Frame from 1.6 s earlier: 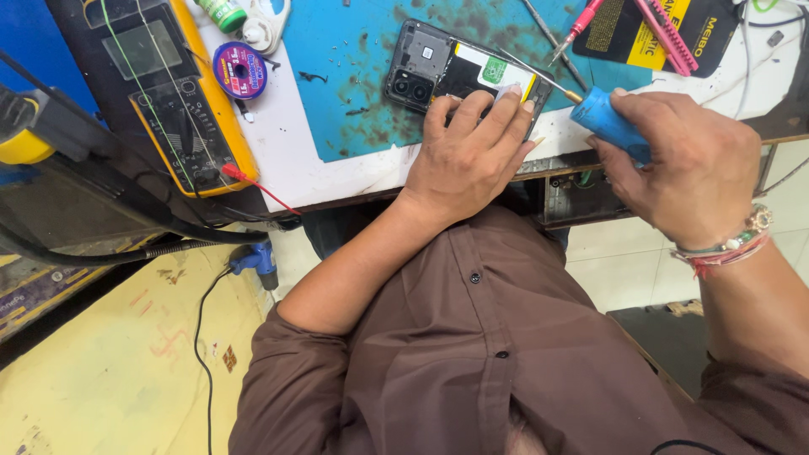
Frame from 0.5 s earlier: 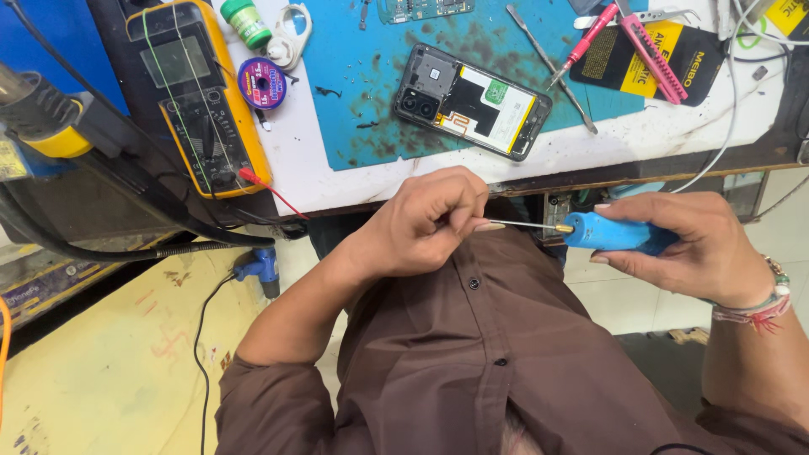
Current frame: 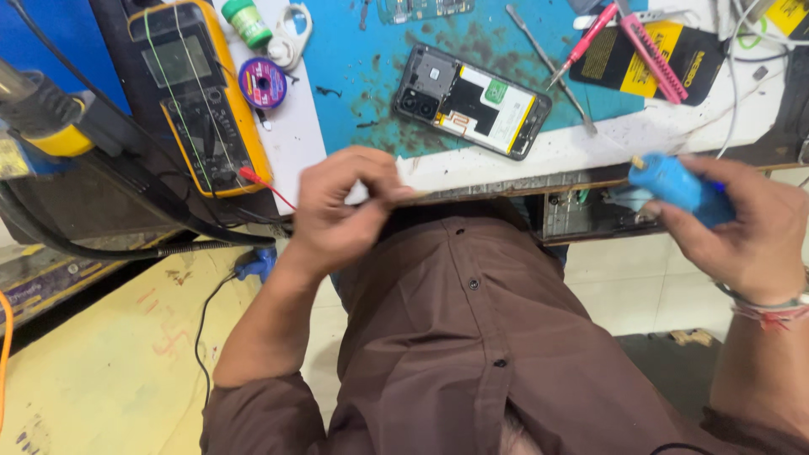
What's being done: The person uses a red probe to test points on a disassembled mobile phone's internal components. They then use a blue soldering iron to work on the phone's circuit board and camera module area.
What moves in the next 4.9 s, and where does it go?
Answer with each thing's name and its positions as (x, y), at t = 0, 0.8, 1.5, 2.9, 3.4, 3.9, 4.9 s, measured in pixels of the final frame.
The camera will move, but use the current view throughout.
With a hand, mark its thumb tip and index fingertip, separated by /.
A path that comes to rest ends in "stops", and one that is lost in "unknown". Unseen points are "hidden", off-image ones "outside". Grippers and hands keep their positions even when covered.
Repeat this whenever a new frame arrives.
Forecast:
blue soldering iron: (676, 187) (613, 152) (590, 142) (585, 138) (570, 128) (555, 120) (523, 118)
left hand: (389, 194)/(397, 190) (502, 160)/(492, 127) (500, 157)/(494, 127) (523, 163)/(494, 90) (524, 161)/(491, 87) (520, 160)/(493, 93) (479, 144)/(442, 91)
right hand: (650, 202)/(689, 157) (607, 167)/(623, 129) (588, 159)/(599, 121) (584, 158)/(599, 121) (570, 150)/(583, 112) (559, 143)/(568, 104) (527, 137)/(533, 101)

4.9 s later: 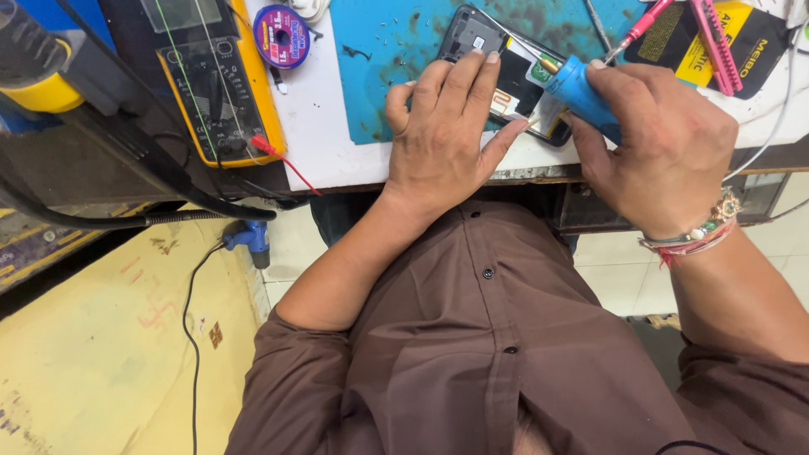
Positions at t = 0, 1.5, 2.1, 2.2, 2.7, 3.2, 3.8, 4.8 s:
black phone with exposed battery: (509, 76) (509, 80) (516, 91) (518, 100) (530, 90) (525, 89) (521, 86) (518, 84)
blue soldering iron: (582, 96) (581, 111) (563, 171) (565, 177) (533, 188) (525, 191) (528, 194) (521, 193)
left hand: (520, 121)/(488, 56) (513, 140)/(476, 51) (462, 154)/(426, 57) (468, 145)/(440, 49) (495, 162)/(407, 72) (495, 157)/(412, 76) (492, 152)/(412, 79) (482, 150)/(452, 116)
right hand: (579, 118)/(599, 78) (571, 129)/(602, 87) (539, 184)/(583, 154) (539, 187)/(582, 160) (523, 202)/(542, 165) (524, 212)/(539, 174) (520, 206)/(543, 172) (515, 207)/(538, 182)

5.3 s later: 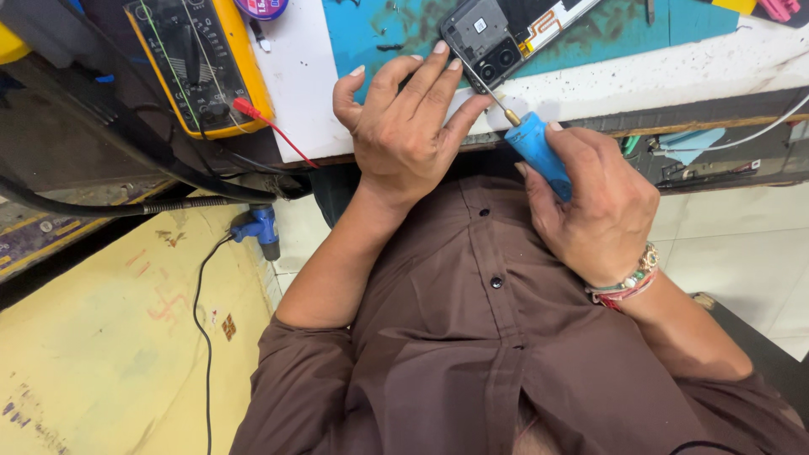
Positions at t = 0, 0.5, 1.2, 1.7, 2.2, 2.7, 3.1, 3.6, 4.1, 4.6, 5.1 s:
black phone with exposed battery: (526, 18) (522, 20) (517, 23) (508, 31) (508, 35) (509, 38) stops
blue soldering iron: (536, 150) (527, 137) (547, 158) (548, 170) (553, 177) (559, 181) (562, 181) (558, 178) stops
left hand: (487, 99)/(451, 63) (487, 98)/(451, 62) (469, 114)/(455, 69) (458, 109)/(454, 72) (456, 102)/(451, 57) (455, 99)/(453, 53) (456, 97)/(454, 53) stops
right hand: (528, 168)/(553, 129) (520, 156)/(547, 122) (534, 174)/(563, 138) (538, 185)/(566, 154) (543, 193)/(569, 159) (548, 194)/(574, 164) (547, 190)/(576, 163) (544, 188)/(575, 160) stops

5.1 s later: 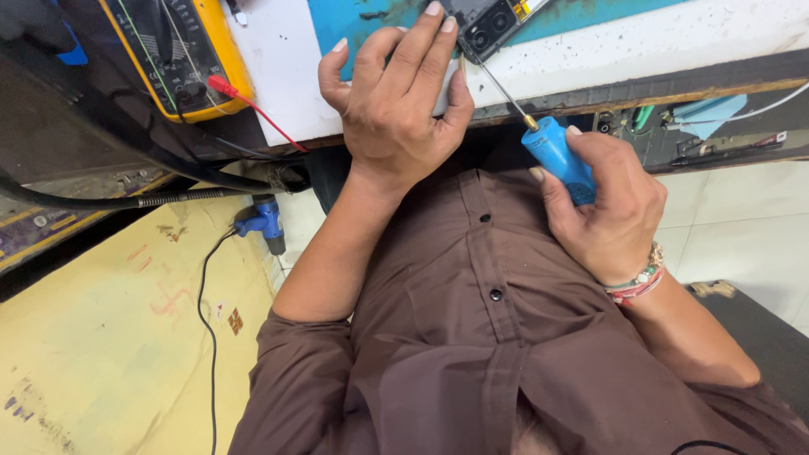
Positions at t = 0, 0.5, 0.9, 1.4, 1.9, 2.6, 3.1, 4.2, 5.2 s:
blue soldering iron: (556, 155) (547, 155) (583, 153) (657, 109) (635, 121) (592, 145) (573, 153) (570, 157) (560, 161)
left hand: (454, 70)/(447, 22) (454, 70)/(447, 22) (477, 69)/(452, 6) (464, 75)/outside (467, 72)/outside stops
right hand: (541, 170)/(576, 141) (537, 172)/(565, 135) (562, 161)/(607, 137) (627, 121)/(685, 92) (608, 129)/(661, 106) (568, 147)/(614, 128) (550, 161)/(595, 133) (550, 168)/(591, 144) (541, 173)/(581, 141)

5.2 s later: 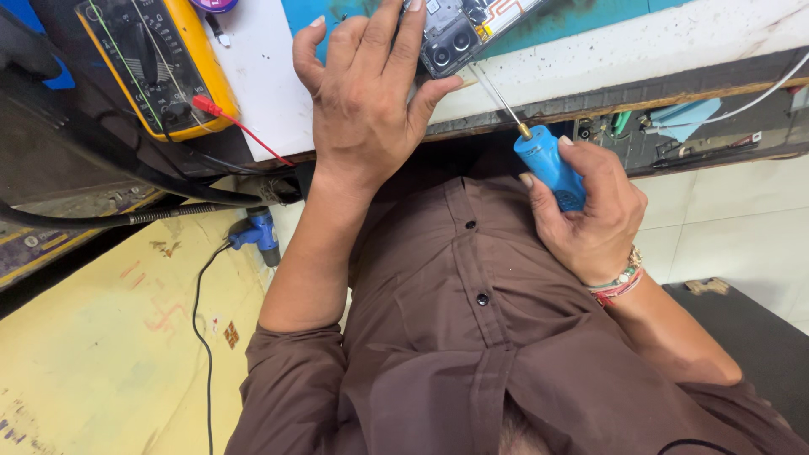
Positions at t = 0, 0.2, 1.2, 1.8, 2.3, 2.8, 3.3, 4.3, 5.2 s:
black phone with exposed battery: (480, 14) (482, 14) (484, 14) (486, 13) (491, 10) outside (466, 13) stops
blue soldering iron: (547, 164) (546, 164) (543, 166) (540, 167) (574, 161) (637, 108) (628, 107) (634, 110) (629, 80)
left hand: (452, 81)/(412, 0) (452, 80)/(412, 2) (452, 83)/(412, 2) (454, 86)/(413, 5) (453, 87)/(417, 4) (519, 66)/(525, 2) (518, 45)/outside (523, 43)/outside (529, 47)/outside
right hand: (530, 177)/(566, 144) (528, 178)/(564, 147) (523, 179)/(559, 148) (518, 182)/(553, 143) (556, 177)/(589, 137) (610, 120)/(659, 91) (603, 116)/(648, 89) (606, 118)/(653, 92) (606, 96)/(651, 62)

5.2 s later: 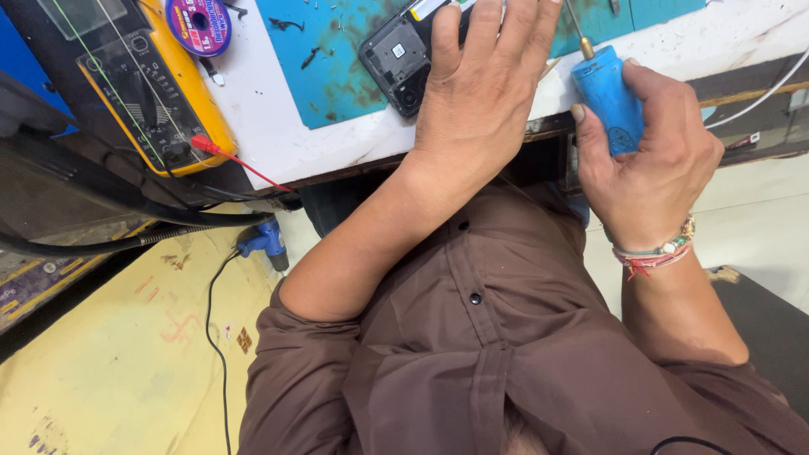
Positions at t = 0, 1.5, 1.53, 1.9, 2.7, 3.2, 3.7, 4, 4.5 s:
black phone with exposed battery: (440, 35) outside outside outside outside outside outside outside outside
blue soldering iron: (607, 97) outside outside outside stops
left hand: (508, 65)/outside (533, 61)/outside (533, 59)/outside (498, 16)/outside outside outside outside stops
right hand: (587, 112)/(628, 79) (710, 13)/outside outside outside outside outside outside outside outside

